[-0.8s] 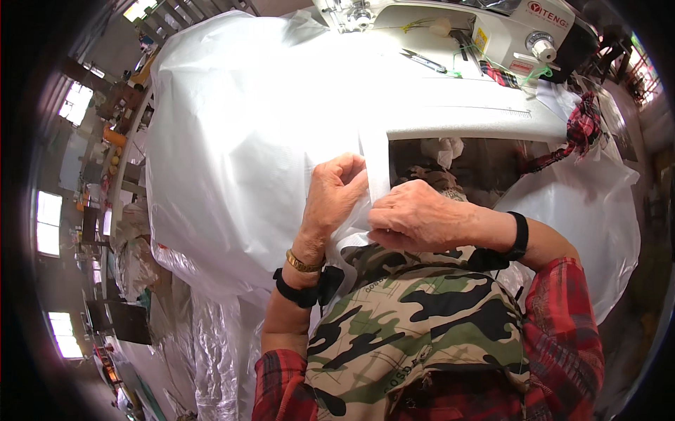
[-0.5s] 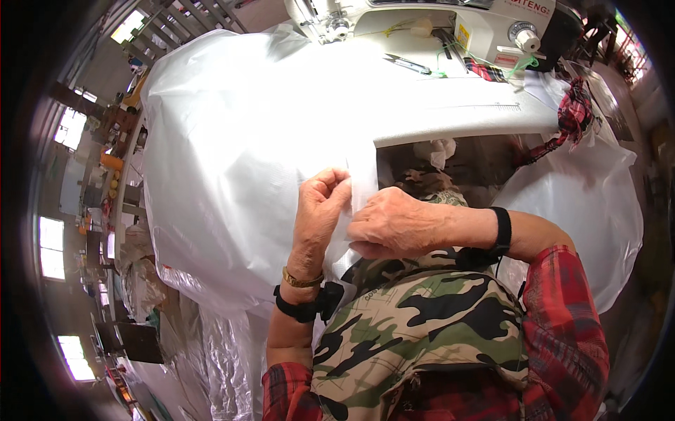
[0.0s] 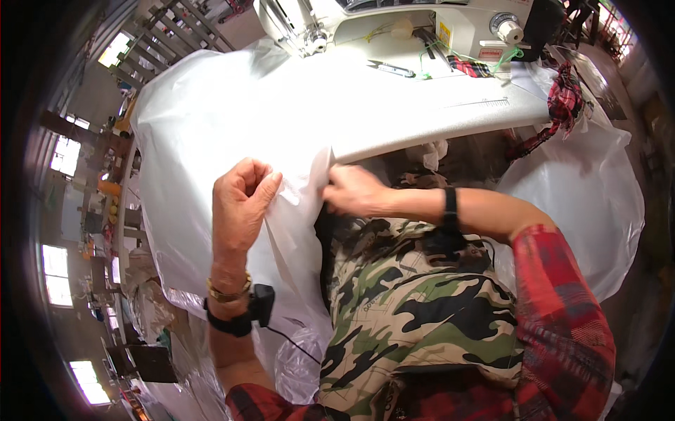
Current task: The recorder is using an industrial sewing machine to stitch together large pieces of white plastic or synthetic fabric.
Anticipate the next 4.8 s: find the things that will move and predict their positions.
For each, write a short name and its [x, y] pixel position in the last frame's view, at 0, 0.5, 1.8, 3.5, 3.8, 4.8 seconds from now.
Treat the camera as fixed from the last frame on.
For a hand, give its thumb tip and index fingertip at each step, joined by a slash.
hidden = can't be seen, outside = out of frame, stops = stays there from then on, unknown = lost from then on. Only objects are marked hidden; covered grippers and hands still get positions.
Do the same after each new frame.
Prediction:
large white plastic sheet: [237, 158] [238, 169] [241, 218] [230, 161] [223, 155] [230, 142]
left hand: [278, 173]/[271, 184] [337, 210]/[330, 211] [321, 222]/[309, 189] [335, 143]/[329, 148] [329, 105]/[324, 108] [327, 108]/[324, 107]
right hand: [324, 193]/[328, 188] [336, 253]/[334, 247] [331, 180]/[322, 175] [333, 114]/[338, 98] [341, 101]/[336, 95] [340, 100]/[337, 96]

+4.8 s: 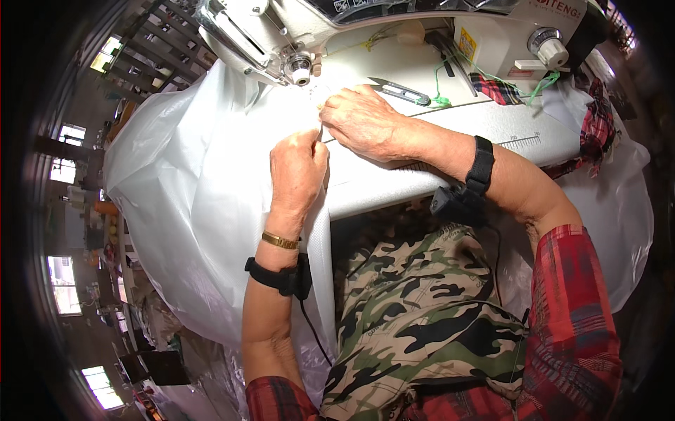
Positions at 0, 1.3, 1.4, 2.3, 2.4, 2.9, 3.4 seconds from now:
large white plastic sheet: [211, 195] [237, 210] [243, 213] [227, 265] [232, 262] [253, 271] [257, 244]
left hand: [317, 142]/[314, 140] [198, 177]/[185, 174] [202, 174]/[197, 175] [308, 297]/[319, 282] [338, 293]/[341, 286] [242, 295]/[229, 284] [331, 249]/[323, 239]
right hand: [332, 130]/[329, 123] [340, 129]/[321, 113] [339, 126]/[324, 115] [347, 267]/[332, 260] [357, 275]/[351, 271] [375, 315]/[368, 310] [396, 298]/[379, 301]

